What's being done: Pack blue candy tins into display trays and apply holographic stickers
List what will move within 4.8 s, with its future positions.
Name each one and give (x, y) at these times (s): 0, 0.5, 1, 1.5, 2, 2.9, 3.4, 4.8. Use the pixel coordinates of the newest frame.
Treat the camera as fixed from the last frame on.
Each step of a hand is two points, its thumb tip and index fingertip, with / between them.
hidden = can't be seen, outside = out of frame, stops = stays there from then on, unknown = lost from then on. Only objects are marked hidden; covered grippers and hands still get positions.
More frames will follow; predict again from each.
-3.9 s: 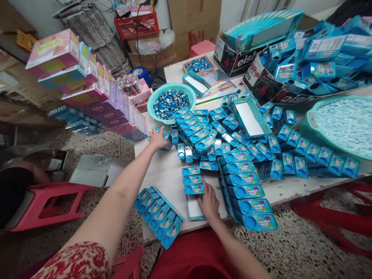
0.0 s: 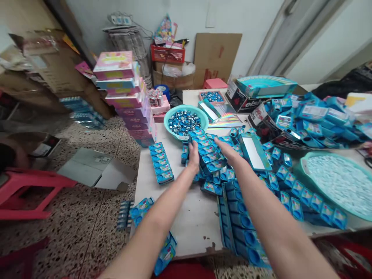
stack of filled candy trays: (206, 151) (166, 153) (158, 155) stops
teal display tray: (255, 152) (255, 152) (255, 152) (253, 151) (253, 152) (273, 145) (228, 256) (203, 216)
bunch of blue candy tins: hidden hidden hidden (198, 169) (188, 187) (195, 186) hidden (191, 192)
left hand: (193, 142)/(188, 139) (159, 143)/(155, 136) unknown
right hand: (213, 141)/(212, 143) (169, 146)/(166, 144) (207, 139)/(207, 136) (262, 161)/(262, 160) (266, 162)/(264, 159) (283, 160)/(278, 158) (241, 264)/(231, 260) (204, 242)/(201, 228)

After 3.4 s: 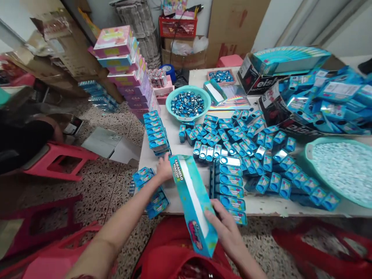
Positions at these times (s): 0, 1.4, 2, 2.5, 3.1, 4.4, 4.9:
teal display tray: (195, 201) (190, 182) (192, 187) (192, 187) (192, 187) (194, 175) (196, 165)
bunch of blue candy tins: (203, 152) (206, 151) (202, 153) (195, 172) (192, 189) (188, 188) hidden
left hand: (180, 168)/(178, 159) (211, 160)/(203, 139) (208, 160)/(204, 142) (197, 182)/(195, 150) (186, 200)/(198, 183) (187, 162)/(180, 151) (189, 166)/(187, 154)
right hand: (206, 210)/(200, 208) (190, 203)/(189, 193) (193, 205)/(191, 193) (195, 199)/(195, 191) (197, 201)/(197, 190) (279, 147)/(272, 143) (218, 103)/(217, 95)

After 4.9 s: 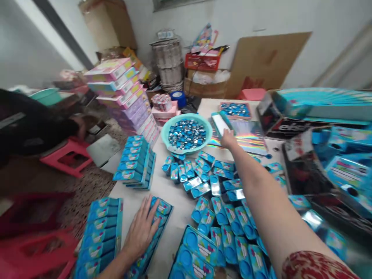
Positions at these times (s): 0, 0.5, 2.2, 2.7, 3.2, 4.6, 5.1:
teal display tray: (222, 126) hidden (271, 235) (273, 239) stops
stack of filled candy trays: (195, 257) (195, 257) (195, 257) (164, 261) (165, 240) stops
left hand: (156, 218)/(158, 200) (158, 220)/(159, 202) (150, 275)/(163, 239) (155, 252)/(178, 251) outside outside outside/(224, 267)

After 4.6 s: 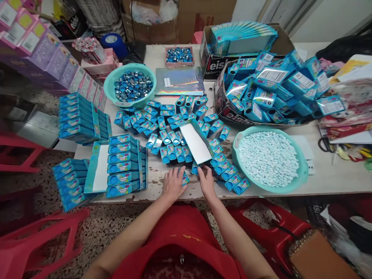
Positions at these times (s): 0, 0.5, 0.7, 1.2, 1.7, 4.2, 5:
teal display tray: (195, 142) (195, 142) (195, 142) (196, 145) (187, 199) (170, 173) (170, 173)
bunch of blue candy tins: (185, 176) (173, 179) (170, 178) (168, 178) (190, 186) (219, 193) (219, 193)
bunch of blue candy tins: (235, 181) (235, 181) (235, 181) (235, 181) (235, 181) (225, 190) (193, 194)
left hand: (185, 182)/(184, 166) (172, 175)/(168, 164) (177, 189)/(170, 168) (172, 188)/(173, 169) (184, 195)/(187, 168) (229, 205)/(233, 180) (197, 207)/(203, 188)
right hand: (198, 166)/(201, 164) (177, 177)/(181, 176) (179, 179)/(178, 177) (207, 145)/(207, 145) (200, 192)/(196, 191) (231, 201)/(225, 196) (201, 204)/(204, 202)

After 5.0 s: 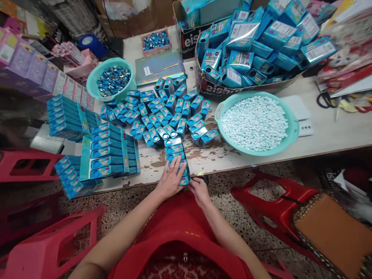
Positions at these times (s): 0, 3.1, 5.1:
teal display tray: (86, 157) (94, 158) (128, 177)
stack of filled candy trays: (110, 151) hidden (67, 159)
bunch of blue candy tins: (180, 172) (103, 169) (103, 169)
left hand: (184, 183)/(186, 164) (75, 161)/(78, 161) (60, 159)/(79, 155)

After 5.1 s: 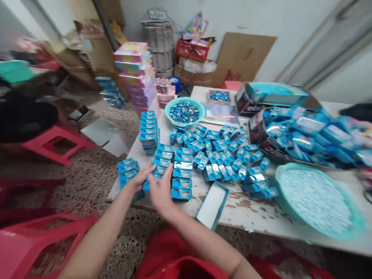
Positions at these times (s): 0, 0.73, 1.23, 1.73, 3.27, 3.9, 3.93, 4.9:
teal display tray: (213, 205) (232, 216) (247, 219) (246, 215) (254, 201) stops
stack of filled candy trays: (160, 164) (168, 167) stops
bunch of blue candy tins: hidden (220, 168) (222, 171) (224, 195) (246, 188) stops
bunch of blue candy tins: hidden hidden hidden hidden (263, 184) (265, 193) (266, 192) (243, 213)
left hand: (159, 163)/(161, 163) (234, 176)/(217, 163) (232, 178)/(217, 165) (232, 206)/(216, 183) (266, 197)/(264, 177) (266, 205)/(273, 184) (268, 206)/(275, 185) (247, 224)/(246, 201)

